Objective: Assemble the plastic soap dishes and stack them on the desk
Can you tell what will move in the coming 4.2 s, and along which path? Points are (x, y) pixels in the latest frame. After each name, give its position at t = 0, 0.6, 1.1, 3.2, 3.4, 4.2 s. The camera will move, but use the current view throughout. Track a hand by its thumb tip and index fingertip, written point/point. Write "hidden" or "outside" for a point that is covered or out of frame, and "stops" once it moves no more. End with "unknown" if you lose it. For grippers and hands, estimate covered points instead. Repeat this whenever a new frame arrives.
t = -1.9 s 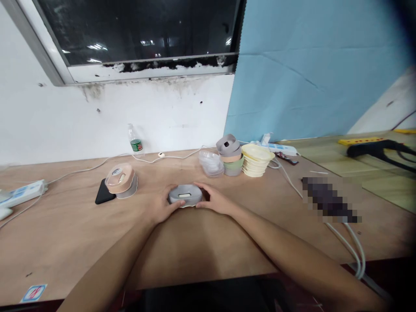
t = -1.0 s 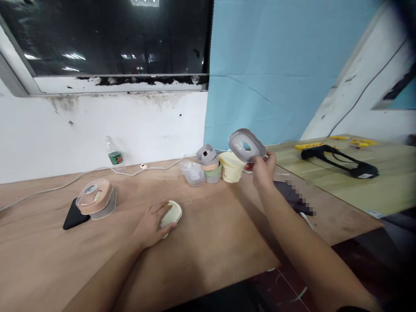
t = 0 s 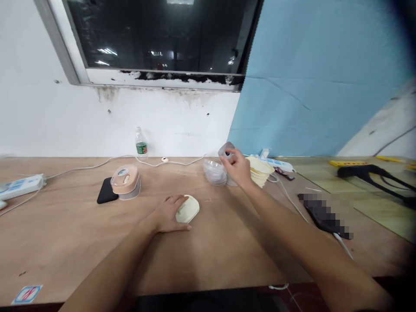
cream soap dish base: (187, 210) (239, 165) (259, 163) stops
peach slotted soap dish tray: (125, 180) (125, 180) (126, 177) (175, 193) stops
clear soap dish lid: (124, 176) (124, 176) (125, 173) (212, 155) (211, 157) (210, 160)
left hand: (188, 227)/(188, 196) (161, 189)/(156, 172) (138, 178)/(123, 173) (177, 205)/(174, 190) stops
right hand: (221, 158)/(224, 152) (258, 169)/(251, 171) (269, 161)/(271, 162) (226, 154)/(224, 147) (223, 154)/(222, 149) (213, 156)/(216, 162)

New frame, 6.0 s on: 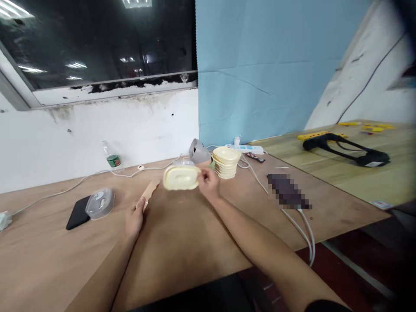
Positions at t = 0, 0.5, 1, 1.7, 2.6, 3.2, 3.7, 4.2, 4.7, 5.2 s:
peach slotted soap dish tray: (150, 192) (154, 196) (157, 199) (174, 195) (213, 187) (209, 189) stops
cream soap dish base: (181, 178) (237, 150) (225, 153) stops
gray slotted soap dish tray: (100, 204) (100, 204) (100, 204) (96, 204) (125, 201) (158, 208) stops
clear soap dish lid: (99, 199) (99, 199) (99, 199) (98, 198) (124, 196) (157, 199) (165, 201) (168, 182) (183, 163) (182, 166)
left hand: (143, 197)/(149, 201) (151, 202)/(155, 202) (149, 202)/(156, 202) (120, 196)/(112, 191) (127, 204)/(120, 196) (154, 212)/(152, 195) (150, 210)/(147, 195) (155, 201)/(155, 197) (181, 159)/(177, 157) (169, 179)/(167, 171)
right hand: (200, 175)/(200, 171) (246, 161)/(250, 158) (228, 163)/(230, 160) (189, 184)/(187, 177) (224, 180)/(220, 177) (185, 195)/(180, 185) (181, 193)/(181, 197) (189, 182)/(187, 189) (183, 193)/(186, 198) (182, 194)/(185, 199)

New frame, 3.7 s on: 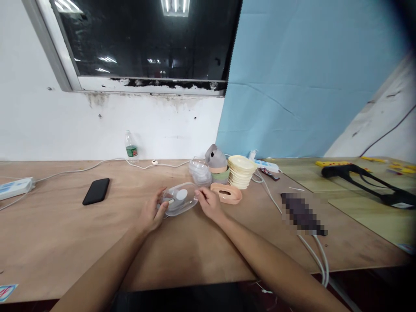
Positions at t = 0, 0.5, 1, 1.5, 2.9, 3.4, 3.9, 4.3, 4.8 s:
gray slotted soap dish tray: (174, 205) (173, 204) (173, 204) (173, 204) (184, 202) (174, 192) (172, 192) (181, 197) (198, 189)
clear soap dish lid: (180, 197) (185, 179) (200, 165) stops
cream soap dish base: hidden hidden hidden hidden hidden (207, 181) (220, 177) (239, 167) (226, 169)
left hand: (166, 202)/(164, 187) (174, 193)/(174, 190) (200, 160)/(196, 158) (188, 177)/(185, 169) (183, 201)/(181, 194) (175, 200)/(171, 189) (175, 200)/(171, 189) (184, 206)/(180, 193) (196, 197)/(193, 188)
right hand: (197, 192)/(196, 196) (206, 183)/(202, 190) (198, 193)/(199, 199) (197, 194)/(198, 199) (200, 195)/(196, 194) (219, 183)/(216, 183) (215, 182)/(212, 182) (235, 177)/(233, 177) (228, 178)/(227, 179)

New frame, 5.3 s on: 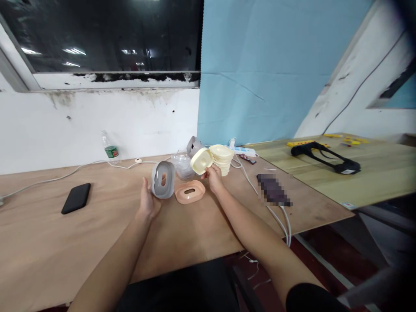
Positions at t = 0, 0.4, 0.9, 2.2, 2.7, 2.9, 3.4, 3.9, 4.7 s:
peach slotted soap dish tray: (190, 192) (190, 192) (190, 192) (199, 189) stops
gray slotted soap dish tray: (163, 179) (182, 181) (188, 188) (200, 180) stops
clear soap dish lid: (181, 161) (181, 161) (181, 161) (181, 161) (181, 161) (181, 161) (181, 161) (181, 161) (172, 159)
cream soap dish base: (202, 160) (202, 161) (202, 160) hidden (222, 152) stops
left hand: (148, 177)/(165, 175) (174, 183)/(175, 181) (177, 180)/(180, 183) (196, 192)/(187, 178) (194, 192)/(187, 179) (194, 191)/(187, 181) (171, 184)/(169, 177) (172, 169)/(172, 160) (172, 168)/(170, 167)

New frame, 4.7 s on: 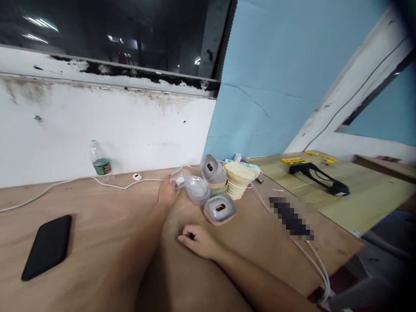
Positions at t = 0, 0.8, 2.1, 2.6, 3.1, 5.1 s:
gray slotted soap dish tray: (220, 208) (220, 208) (220, 208) (220, 208) (220, 208) (175, 224)
clear soap dish lid: (181, 179) (155, 206) stops
cream soap dish base: (241, 172) (241, 172) (241, 174) (240, 179) (181, 245) (176, 249)
left hand: (180, 189)/(177, 187) (152, 218)/(148, 212) (151, 213)/(141, 204) (160, 228)/(150, 212) (153, 231)/(158, 222) (165, 235)/(153, 218)
right hand: (180, 238)/(187, 243) (194, 231)/(197, 235) (246, 186)/(247, 178) (241, 196)/(246, 194) (191, 234)/(189, 230) (195, 221)/(188, 211)

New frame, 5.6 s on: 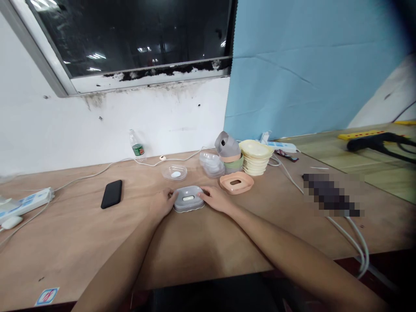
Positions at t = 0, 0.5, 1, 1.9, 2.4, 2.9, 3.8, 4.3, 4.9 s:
clear soap dish lid: hidden hidden hidden (170, 176) (170, 176) (170, 176) (170, 176) (170, 176) (191, 207)
gray slotted soap dish tray: (188, 198) (189, 201) (188, 202) (189, 203) (190, 204) (187, 202) (137, 190) (141, 188) (141, 188)
clear soap dish lid: (175, 173) (174, 175) (176, 173) (190, 197) (190, 199) (188, 196) (136, 185) (141, 182) (141, 182)
left hand: (176, 192)/(175, 196) (169, 181)/(168, 179) (168, 183)/(166, 178) (176, 193)/(179, 193) (177, 196)/(179, 191) (183, 205)/(182, 191) (124, 183)/(124, 180) (172, 186)/(168, 178) (183, 200)/(180, 203)
right hand: (199, 193)/(197, 194) (200, 195)/(197, 194) (201, 191)/(201, 176) (198, 192)/(210, 204) (198, 197)/(213, 206) (200, 193)/(208, 202) (201, 202)/(202, 202) (201, 201)/(202, 201) (210, 184)/(209, 185)

